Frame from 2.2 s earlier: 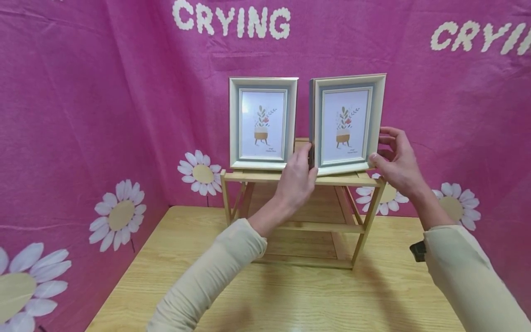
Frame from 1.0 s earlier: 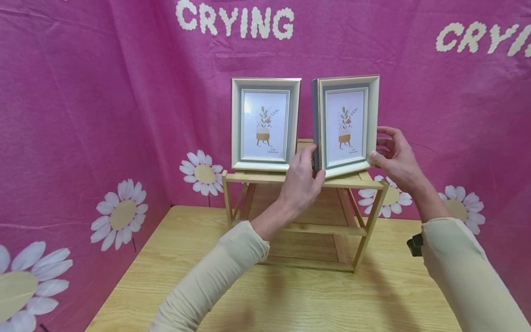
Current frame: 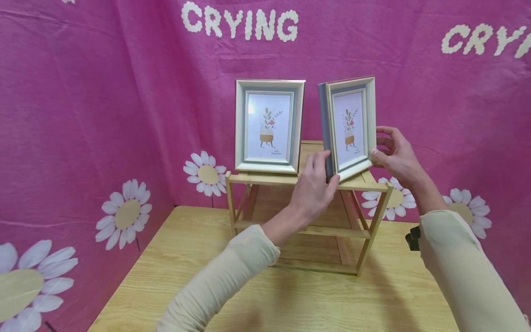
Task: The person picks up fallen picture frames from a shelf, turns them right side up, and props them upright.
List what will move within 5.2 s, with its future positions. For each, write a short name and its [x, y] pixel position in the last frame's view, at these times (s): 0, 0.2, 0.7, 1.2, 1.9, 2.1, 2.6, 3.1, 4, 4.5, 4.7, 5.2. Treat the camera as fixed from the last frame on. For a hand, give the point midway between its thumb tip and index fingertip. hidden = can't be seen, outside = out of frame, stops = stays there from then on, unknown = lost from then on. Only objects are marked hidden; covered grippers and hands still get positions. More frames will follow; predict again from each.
cream and blue picture frame with a plant print: [348, 128] [347, 129] [349, 128] [350, 129] [350, 130] [349, 131] [352, 133] [357, 135] [356, 134] stops
left hand: [334, 164] [335, 164] [336, 164] [337, 165] [327, 162] [321, 164] [319, 165] [320, 165] [320, 165] [322, 165] [322, 165] [326, 160]
right hand: [371, 141] [371, 141] [369, 103] [330, 95] [330, 100] [328, 104] [332, 106] [339, 107] [341, 108] [344, 105] stops

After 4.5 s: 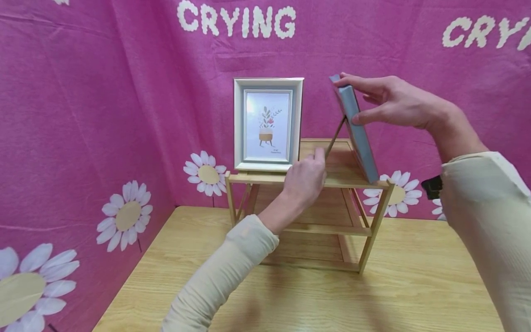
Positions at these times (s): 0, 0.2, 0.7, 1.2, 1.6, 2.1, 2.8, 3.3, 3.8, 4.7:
left hand: [321, 164] [321, 163] [326, 158] [325, 158] [325, 157] [325, 154] [325, 157] [323, 157] [331, 152] [343, 151]
right hand: [343, 103] [343, 103] [347, 104] [346, 103] [342, 104] [334, 102] [331, 99] [327, 100] [326, 96] [363, 78]

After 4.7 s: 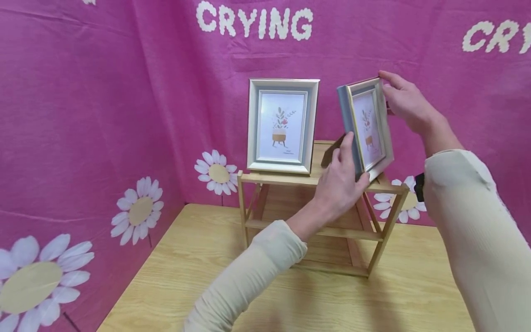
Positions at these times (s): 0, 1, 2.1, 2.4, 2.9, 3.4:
left hand: [357, 154] [335, 149] [329, 151] [325, 151] [321, 151] [320, 152]
right hand: [379, 81] [388, 85] [393, 103] [396, 109] [398, 114] [398, 121]

